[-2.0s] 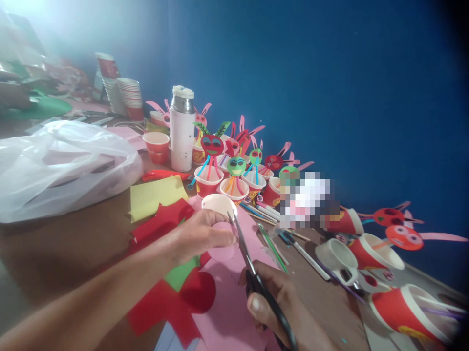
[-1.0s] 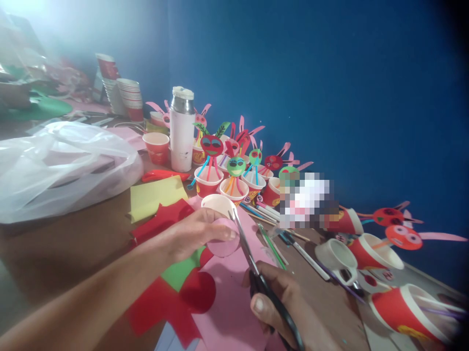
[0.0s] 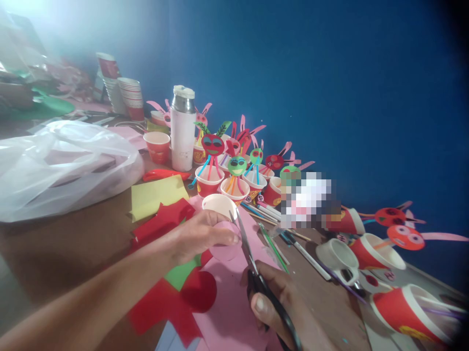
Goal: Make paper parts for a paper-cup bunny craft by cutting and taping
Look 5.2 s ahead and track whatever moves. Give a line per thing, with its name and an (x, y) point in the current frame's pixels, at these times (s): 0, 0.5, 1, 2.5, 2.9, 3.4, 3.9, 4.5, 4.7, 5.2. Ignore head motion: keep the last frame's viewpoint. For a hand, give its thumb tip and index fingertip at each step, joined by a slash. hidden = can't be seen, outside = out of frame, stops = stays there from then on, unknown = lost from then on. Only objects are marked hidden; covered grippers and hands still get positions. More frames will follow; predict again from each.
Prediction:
black-handled scissors: (253, 269) (253, 269) (252, 267) (278, 247) (282, 245) (304, 241) (298, 249) (320, 294) (316, 288) (315, 284)
pink paper circle: (225, 241) (225, 240) (223, 240) (237, 221) (235, 216) (235, 221) (251, 247) (233, 259) (225, 254) (218, 261)
left hand: (241, 241)/(232, 248) (240, 240)/(234, 246) (239, 242)/(235, 247) (234, 211)/(247, 214) (228, 198)/(250, 205) (230, 200)/(250, 209) (255, 243)/(260, 252) (240, 251)/(239, 269) (233, 249)/(231, 266) (228, 258)/(232, 262)
right hand: (250, 304)/(248, 294) (252, 300)/(250, 295) (252, 305)/(248, 294) (278, 260)/(267, 265) (289, 264)/(266, 257) (305, 257)/(294, 240) (298, 276)/(300, 247) (326, 305)/(332, 298) (317, 299)/(322, 286) (313, 304)/(312, 280)

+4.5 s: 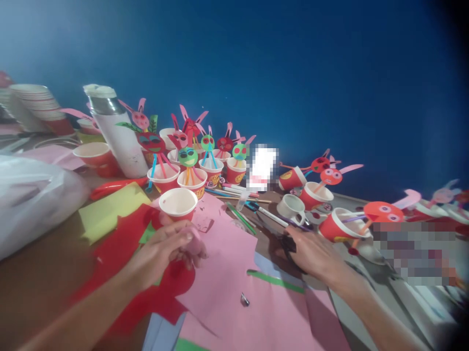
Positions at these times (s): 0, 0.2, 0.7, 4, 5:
black-handled scissors: (282, 241) (279, 237) (276, 234) (267, 239) (267, 239)
pink paper circle: (192, 241) (184, 239) (182, 248) (174, 255) (174, 223)
large pink paper sheet: (222, 268) (222, 268) (222, 268) (219, 320) (220, 305)
left hand: (197, 232)/(199, 247) (191, 234)/(192, 247) (191, 242)/(197, 244) (183, 253)/(183, 262) (174, 223)/(179, 225)
right hand: (284, 247)/(288, 240) (278, 245)/(282, 234) (274, 250)/(273, 232) (232, 287)/(227, 288) (219, 294)/(210, 288)

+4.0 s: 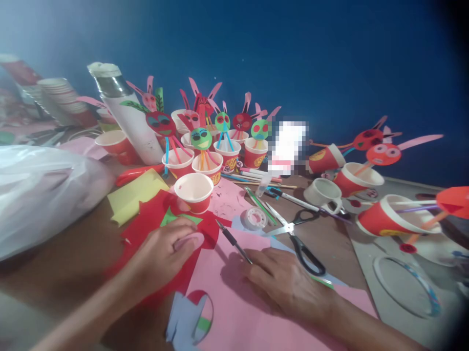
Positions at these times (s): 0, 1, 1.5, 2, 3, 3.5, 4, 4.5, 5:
pink paper circle: (190, 242) (189, 212) (118, 188) (163, 245) (231, 237) (247, 242) (284, 208) (283, 205) (281, 208)
clear pen with black grip: (236, 245) (241, 244) (241, 237) (240, 250) (323, 187) (280, 240) (305, 207) (300, 200) (247, 237)
large pink paper sheet: (238, 302) (238, 289) stops
left hand: (199, 241)/(199, 249) (187, 211)/(193, 213) (114, 190)/(113, 191) (157, 243)/(164, 248) (231, 231)/(235, 240) (246, 235)/(243, 245) (233, 228)/(230, 246) unknown
right hand: (251, 277)/(246, 277) (238, 282)/(228, 276) (246, 267)/(224, 261) (244, 285)/(229, 283) (294, 214)/(288, 204) (263, 239)/(259, 237) (302, 205)/(300, 213) (299, 199)/(298, 194) (258, 270)/(245, 265)

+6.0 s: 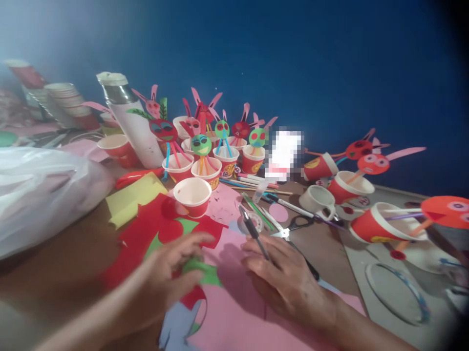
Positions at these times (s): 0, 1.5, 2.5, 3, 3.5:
clear pen with black grip: (257, 238) (247, 252) (295, 229) (265, 259) (253, 268)
small green paper scrap: (202, 272) (225, 271) (227, 269) (230, 264) (228, 268)
right hand: (255, 275)/(243, 269) (253, 289)/(243, 289) (269, 261)/(266, 235) (252, 286)/(246, 287) (246, 289)/(246, 293)

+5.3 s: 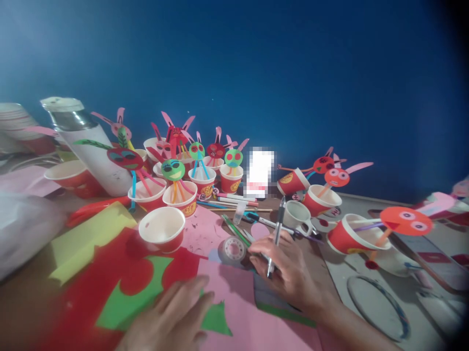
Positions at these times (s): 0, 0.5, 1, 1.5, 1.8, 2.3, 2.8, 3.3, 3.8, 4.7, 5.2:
clear pen with black grip: (277, 237) (275, 257) (274, 257) (269, 267) (279, 280) (256, 260) (227, 258) (201, 256) (186, 266) (211, 261) (247, 298)
small clear glue bottle: (240, 212) (239, 209) (180, 324) (202, 316) (201, 320) (219, 332) (224, 319) (225, 319) (226, 321) (218, 320) (208, 317)
left hand: (193, 317)/(211, 295) (248, 212)/(244, 208) (178, 341)/(182, 309) (204, 321)/(216, 307) (202, 327)/(212, 308) (205, 323)/(217, 308) (209, 327)/(215, 313) (207, 322)/(214, 307) (208, 323)/(216, 309) (207, 319)/(213, 314) (205, 322)/(214, 304)
right hand: (257, 257)/(252, 256) (262, 280)/(258, 273) (269, 276)/(255, 271) (264, 290)/(253, 280) (276, 291)/(249, 265) (254, 260)/(246, 260) unknown

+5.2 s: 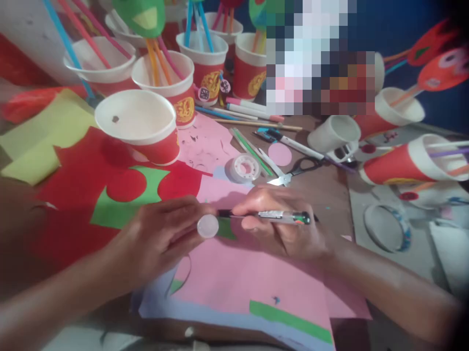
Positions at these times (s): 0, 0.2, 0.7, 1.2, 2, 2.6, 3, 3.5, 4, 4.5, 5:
clear pen with black grip: (264, 215) (271, 229) (271, 270) (242, 314) (275, 221) (201, 160) (157, 173) (166, 154) (298, 197) (295, 196) (289, 196)
small clear glue bottle: (208, 226) (209, 225) (211, 223) (211, 222) (213, 223) (212, 223) (210, 220) (208, 220) (158, 215) (203, 242) (210, 240)
left hand: (204, 231)/(216, 217) (207, 231)/(218, 218) (211, 236)/(215, 225) (214, 235)/(212, 225) (209, 235)/(214, 222) (212, 236)/(214, 221) (213, 235)/(209, 221) (213, 233)/(214, 219) (171, 225)/(181, 217) (201, 243)/(222, 227) (190, 242)/(225, 228)
right hand: (240, 221)/(237, 224) (243, 233)/(240, 237) (235, 280)/(235, 267) (209, 301)/(218, 276) (243, 225)/(238, 231) (182, 167)/(203, 192) (145, 191)/(194, 203) (149, 169)/(190, 184) (272, 201)/(270, 194) (278, 199)/(268, 191) (276, 202)/(266, 196)

